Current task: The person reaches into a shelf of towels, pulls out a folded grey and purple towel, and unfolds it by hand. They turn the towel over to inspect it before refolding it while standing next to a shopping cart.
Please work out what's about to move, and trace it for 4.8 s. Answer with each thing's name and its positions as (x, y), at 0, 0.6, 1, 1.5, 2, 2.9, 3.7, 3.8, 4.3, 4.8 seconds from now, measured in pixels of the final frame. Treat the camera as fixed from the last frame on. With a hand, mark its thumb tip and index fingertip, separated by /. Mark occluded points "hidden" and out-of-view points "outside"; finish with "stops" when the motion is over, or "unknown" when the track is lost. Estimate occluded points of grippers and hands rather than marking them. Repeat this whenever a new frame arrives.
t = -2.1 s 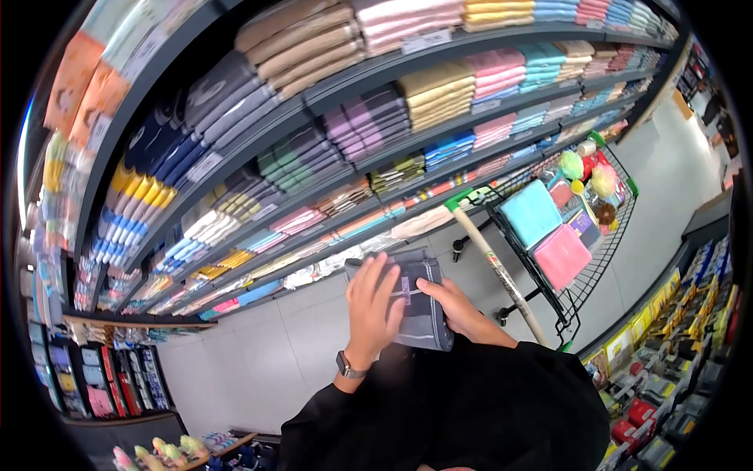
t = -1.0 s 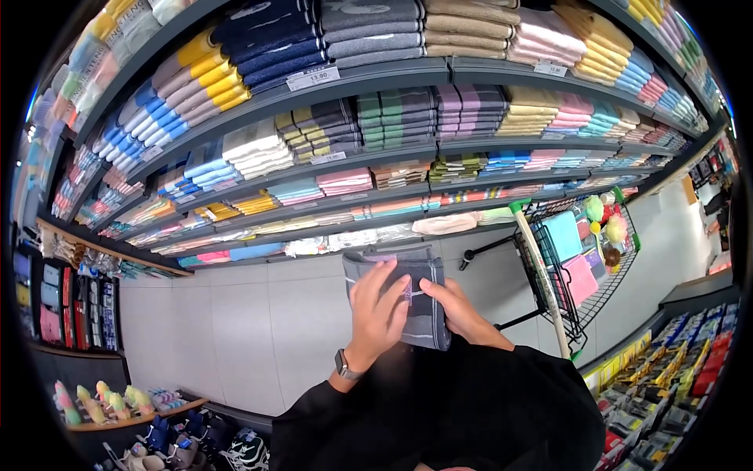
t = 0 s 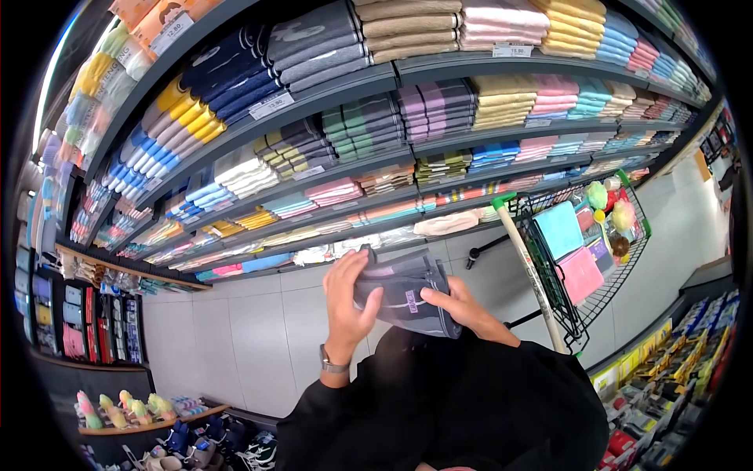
grey and purple checked towel: (402, 294) (407, 282) (400, 282) (404, 293) (404, 256) (386, 268) (381, 284) (383, 287) (401, 253) (378, 244)
left hand: (379, 288)/(366, 261) (351, 276)/(352, 253) (354, 274)/(351, 255) (378, 268)/(378, 252) (408, 290)/(386, 257) (306, 279)/(307, 267) (365, 280)/(372, 266) (372, 280)/(379, 268) (378, 283)/(380, 262) (388, 261)/(381, 246)
right hand: (422, 291)/(411, 285) (448, 258)/(432, 256) (470, 255)/(426, 257) (407, 277)/(401, 291) (407, 279)/(403, 263) (465, 249)/(459, 239) (418, 274)/(400, 250) (409, 276)/(395, 260) (422, 223)/(416, 222) (388, 288)/(394, 240)

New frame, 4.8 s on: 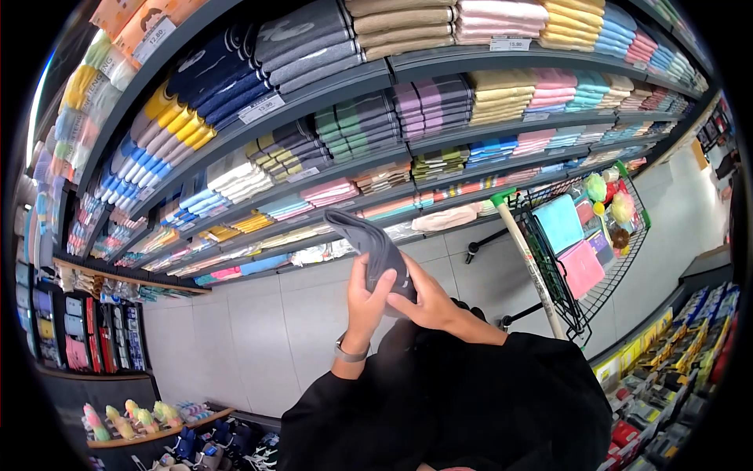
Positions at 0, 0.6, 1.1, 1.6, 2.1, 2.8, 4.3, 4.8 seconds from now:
grey and purple checked towel: (379, 252) (379, 252) (382, 249) (385, 264) (389, 255) (403, 256) (425, 263) (444, 274)
left hand: (389, 270)/(382, 253) (386, 283)/(388, 261) (395, 281)/(393, 263) (321, 279)/(324, 265) (279, 279)/(284, 270) (311, 274)/(310, 272) (319, 304)/(328, 305) (349, 304)/(356, 303)
right hand: (391, 298)/(394, 248) (395, 293)/(396, 250) (399, 295)/(397, 261) (443, 245)/(432, 239) (489, 202)/(476, 195) (490, 217)/(479, 209) (506, 218)/(497, 216) (523, 216)/(514, 214)

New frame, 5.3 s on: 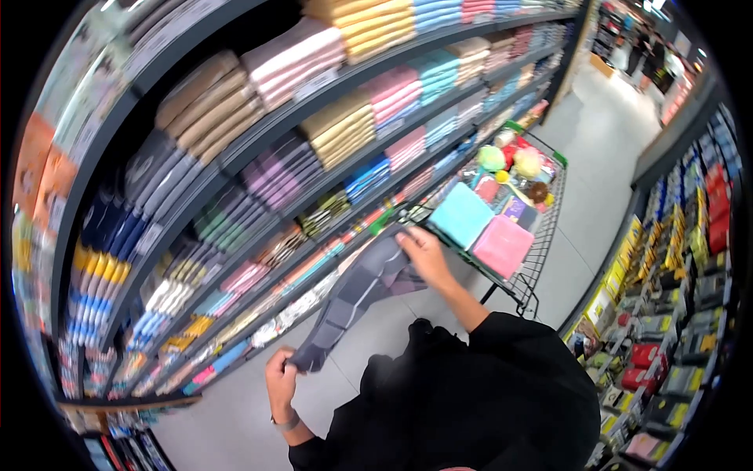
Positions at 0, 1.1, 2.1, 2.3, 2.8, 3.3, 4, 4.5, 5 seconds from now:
grey and purple checked towel: (359, 288) (306, 359) (366, 374) (370, 381) (347, 378) (349, 388) (367, 426) (390, 413) (438, 354)
left hand: (291, 367)/(298, 362) (295, 367)/(300, 350) (348, 379)/(349, 374) (293, 378)/(296, 371) (163, 381)/(170, 370) (166, 370)/(172, 359) (336, 413)/(338, 366) (355, 378)/(359, 367) (336, 346)/(334, 347)
right hand: (399, 238)/(395, 241) (295, 381)/(298, 351) (377, 359)/(372, 351) (424, 326)/(414, 323) (546, 261)/(532, 254) (523, 303)/(508, 287) (333, 437)/(324, 427) (378, 450)/(361, 439) (530, 455)/(521, 443)

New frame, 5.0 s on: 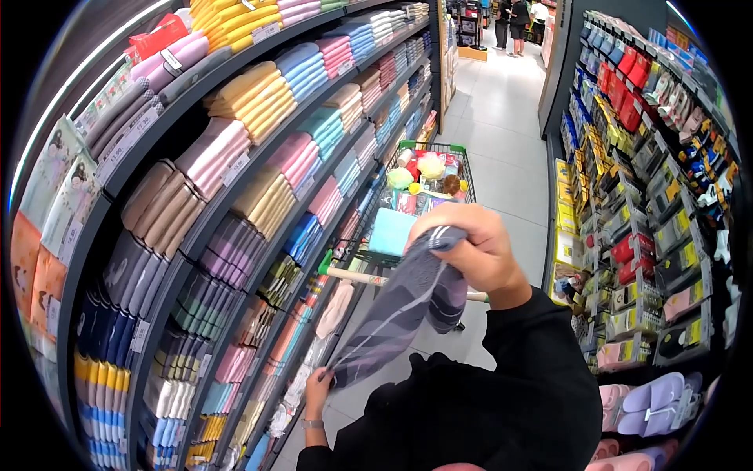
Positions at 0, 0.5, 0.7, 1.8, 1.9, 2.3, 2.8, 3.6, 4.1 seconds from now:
grey and purple checked towel: (398, 309) (422, 290) (404, 295) (344, 363) (345, 364) (356, 367) (365, 367) (350, 357) (350, 355)
left hand: (332, 372)/(332, 375) (296, 385)/(297, 383) (287, 390)/(291, 387) (325, 366)/(328, 355) (326, 367)/(328, 356) (352, 381)/(355, 373) (350, 375)/(359, 370) (337, 350)/(336, 347) (305, 345)/(303, 339)
right hand: (428, 248)/(407, 237) (481, 187)/(465, 179) (450, 177)/(440, 171) (342, 346)/(343, 344) (343, 345)/(344, 343) (346, 331)/(348, 333) (347, 329)/(347, 332) (345, 339)/(342, 346) (358, 311)/(359, 317)

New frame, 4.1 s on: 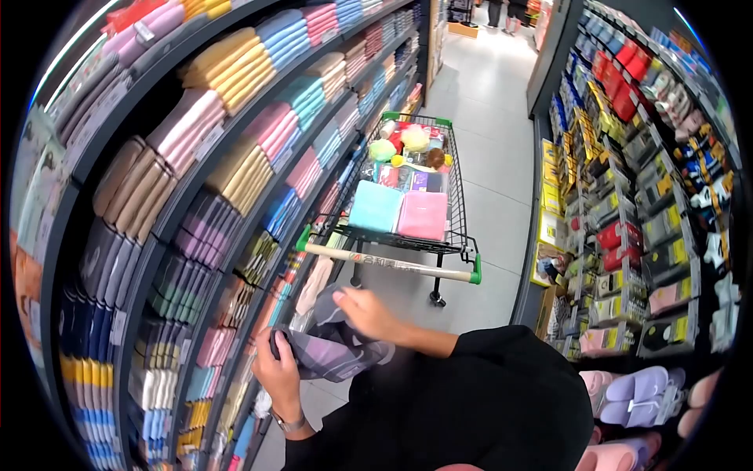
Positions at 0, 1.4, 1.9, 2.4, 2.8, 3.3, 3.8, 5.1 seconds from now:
grey and purple checked towel: (329, 345) (332, 351) (346, 346) (332, 346) (327, 333) (319, 339) (312, 331) (327, 350)
left hand: (280, 335)/(278, 329) (309, 330)/(306, 328) (315, 344)/(312, 343) (308, 327)/(305, 324) (312, 324)/(309, 323) (299, 323)/(298, 324) (296, 328)/(294, 331) (309, 331)/(305, 336)
right hand: (337, 296)/(338, 302) (328, 328)/(323, 336) (337, 308)/(333, 316) (323, 315)/(326, 326) (327, 311)/(327, 321) (317, 328)/(310, 323) (321, 335)/(326, 333) (319, 326)/(321, 336)

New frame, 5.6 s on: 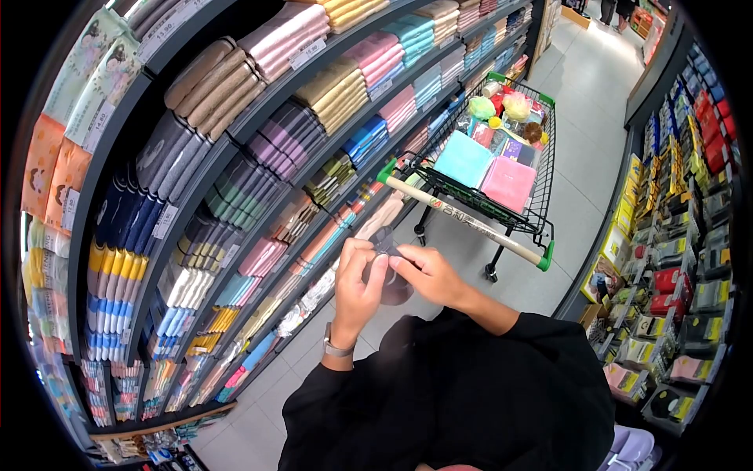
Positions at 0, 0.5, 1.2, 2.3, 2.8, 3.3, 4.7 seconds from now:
grey and purple checked towel: (391, 271) (396, 281) (401, 253) (352, 264) (351, 254) (321, 332) (378, 247)
left hand: (384, 257)/(378, 261) (385, 268)/(378, 278) (340, 297)/(332, 299) (252, 307)/(251, 301) (244, 295)/(245, 289) (240, 258)/(237, 252) (272, 291)/(270, 289)
right hand: (393, 261)/(398, 268) (397, 262)/(390, 265) (459, 192)/(455, 193) (427, 224)/(410, 216) (420, 201)/(410, 190) (369, 414)/(347, 411) (456, 194)/(448, 197)

